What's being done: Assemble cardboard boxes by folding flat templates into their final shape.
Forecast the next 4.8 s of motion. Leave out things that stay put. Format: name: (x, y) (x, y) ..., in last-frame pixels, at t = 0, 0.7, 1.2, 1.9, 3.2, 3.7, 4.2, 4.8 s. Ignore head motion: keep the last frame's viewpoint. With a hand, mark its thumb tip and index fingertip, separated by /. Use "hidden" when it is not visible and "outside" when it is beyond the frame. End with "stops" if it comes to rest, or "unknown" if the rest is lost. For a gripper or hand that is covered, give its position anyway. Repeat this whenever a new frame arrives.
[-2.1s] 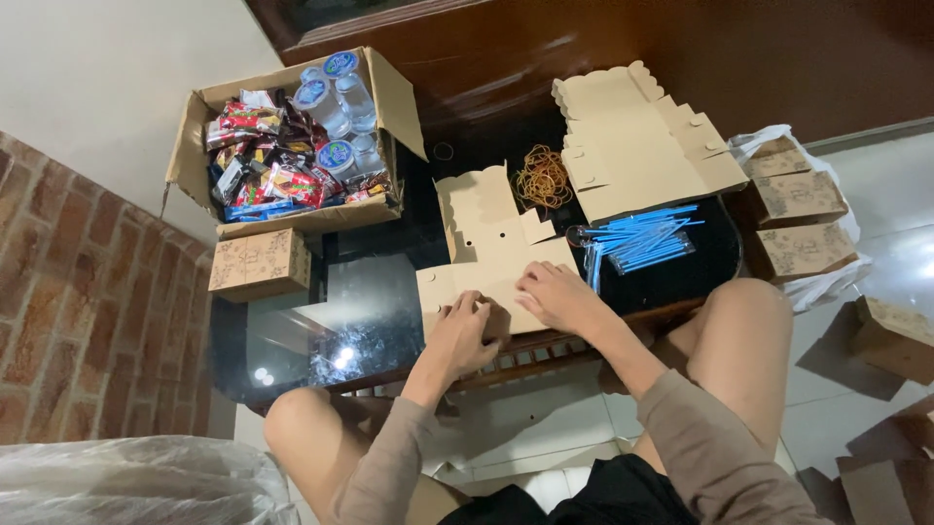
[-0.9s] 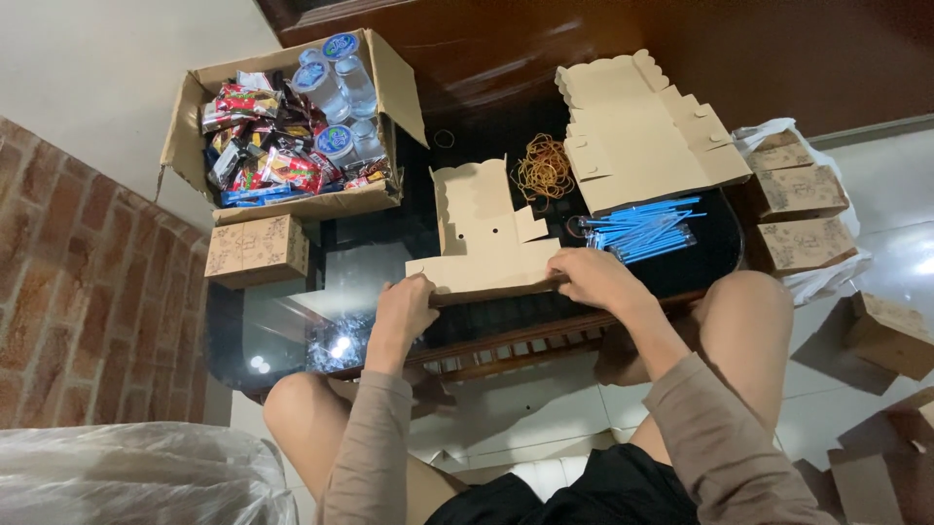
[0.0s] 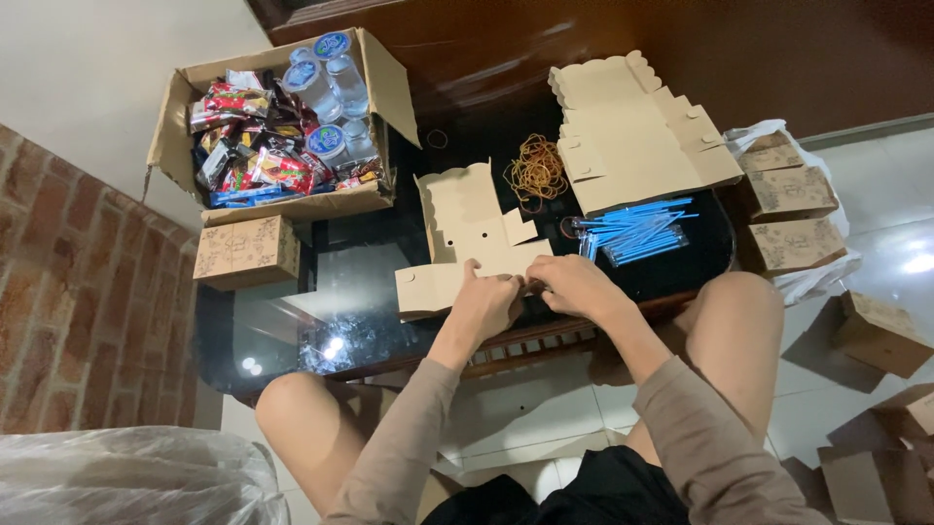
right hand: (544, 296)/(534, 288) (542, 274)/(535, 249) (543, 280)/(533, 261) (548, 265)/(546, 245) (533, 270)/(524, 279) (521, 269)/(526, 285) (526, 271)/(529, 284) (529, 271)/(533, 288)

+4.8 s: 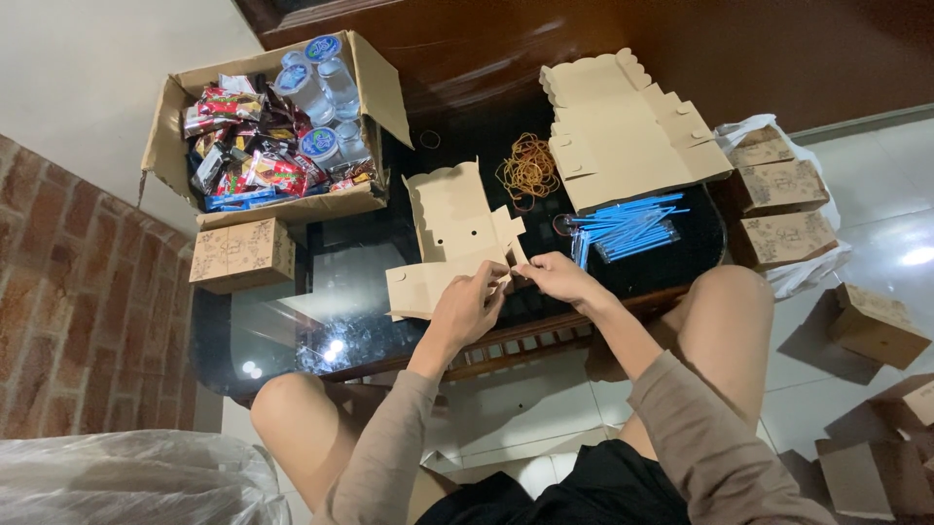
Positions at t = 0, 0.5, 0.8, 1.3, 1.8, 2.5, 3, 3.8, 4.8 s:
brown cardboard box template: (464, 251) (463, 251) (464, 252) (465, 251) (463, 246) (463, 248) (466, 250) (478, 249) (488, 242)
left hand: (502, 290)/(503, 277) (504, 289)/(508, 277) (503, 292)/(510, 278) (503, 276)/(510, 268) (501, 278)/(497, 261) (501, 281)/(493, 268) (480, 310)/(484, 297) (452, 307)/(462, 294) (435, 303)/(442, 282)
right hand: (523, 270)/(527, 287) (517, 274)/(519, 289) (513, 270)/(516, 285) (509, 274)/(515, 287) (509, 272)/(522, 274) (507, 274)/(522, 255) (502, 278)/(514, 253) (528, 293)/(542, 285) (465, 286)/(475, 295)

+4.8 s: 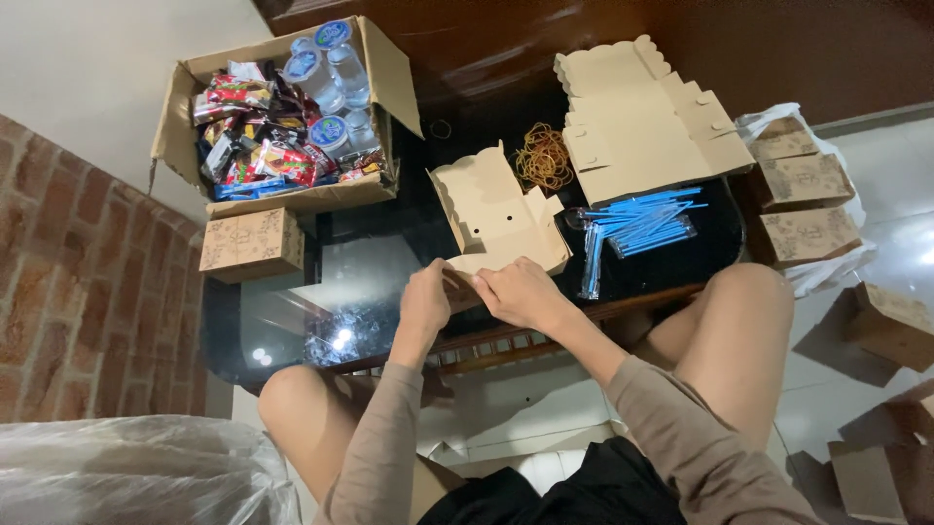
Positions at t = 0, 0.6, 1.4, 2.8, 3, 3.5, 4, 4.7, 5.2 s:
left hand: (444, 295)/(452, 275) (472, 259)/(464, 261) (440, 262)/(428, 264) (471, 274)/(468, 281) (470, 276)/(468, 279) (471, 276)/(469, 285) (472, 279)/(478, 291) stops

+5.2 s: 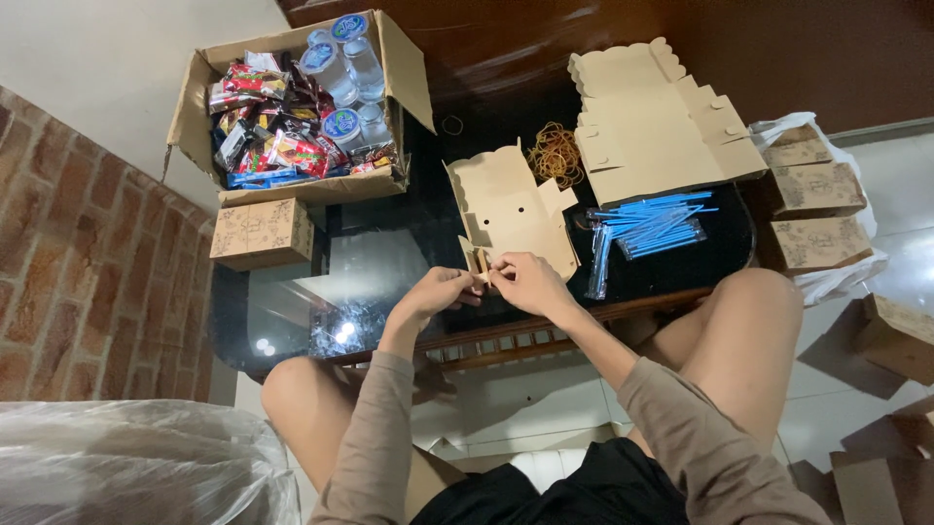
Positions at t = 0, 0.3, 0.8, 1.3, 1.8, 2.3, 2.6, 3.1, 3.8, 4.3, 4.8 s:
left hand: (473, 278)/(482, 287) (470, 279)/(480, 289) (476, 280)/(486, 291) (493, 260)/(493, 288) (485, 269)/(487, 280) (478, 258)/(482, 272) (476, 256)/(476, 266) (464, 243)/(474, 249) (469, 248)/(475, 246) (476, 265)/(476, 269) (495, 267)/(483, 270)
right hand: (489, 274)/(488, 275) (488, 272)/(485, 276) (488, 273)/(487, 276) (491, 277)/(487, 274) (491, 275)/(497, 268) (483, 283)/(481, 290) (480, 292)/(480, 297) (545, 230)/(540, 225) (506, 285)/(491, 277) (509, 298)/(496, 283) (504, 284)/(498, 286)

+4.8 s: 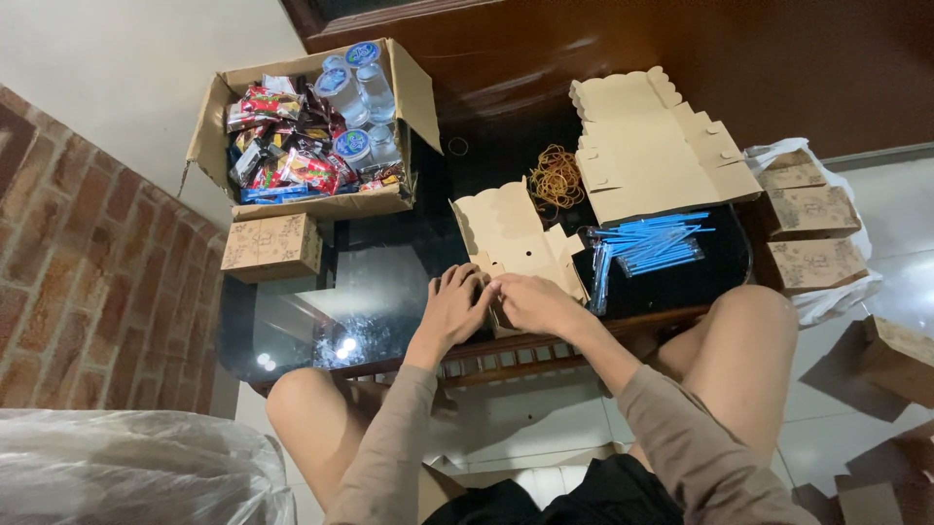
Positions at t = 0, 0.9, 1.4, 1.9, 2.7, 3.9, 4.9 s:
left hand: (498, 283)/(486, 286) (492, 292)/(481, 299) (491, 289)/(480, 297) (489, 288)/(486, 280) (488, 288)/(483, 275) (489, 288)/(454, 239) (465, 285)/(453, 249)
right hand: (506, 299)/(501, 301) (574, 249)/(579, 235) (564, 267)/(546, 266) (551, 276)/(550, 270) (543, 246)/(538, 248) (526, 255)/(554, 229) (550, 257)/(554, 266)

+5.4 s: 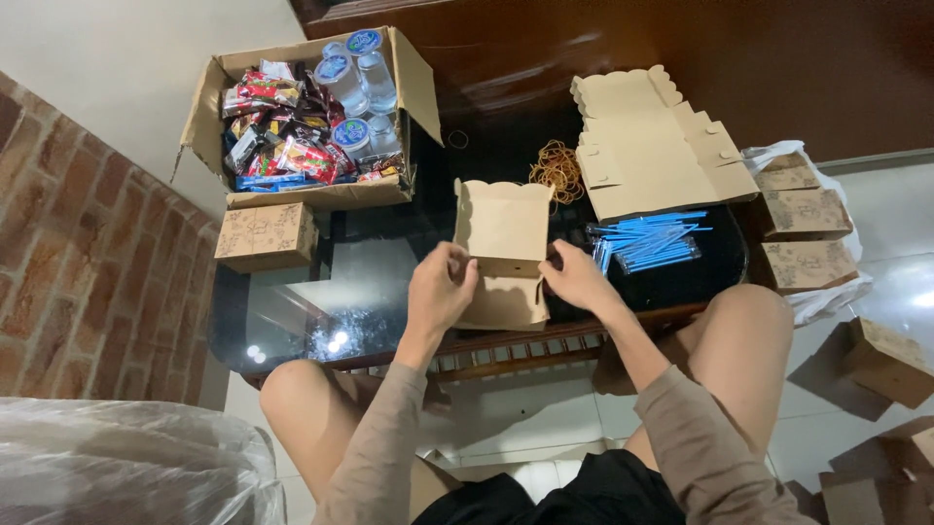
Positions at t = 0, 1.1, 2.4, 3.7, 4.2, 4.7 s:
brown cardboard box template: (502, 265) (467, 267) (468, 268) (469, 269) (470, 272) (503, 260)
left hand: (475, 268)/(466, 262) (497, 283)/(506, 283) (502, 282)/(509, 289) (504, 284)/(508, 290) (502, 287)/(502, 302) (465, 264)/(475, 263)
right hand: (535, 267)/(538, 265) (505, 280)/(513, 271) (513, 283)/(515, 294) (505, 281)/(521, 284) (502, 284)/(520, 266) (530, 275)/(538, 255)

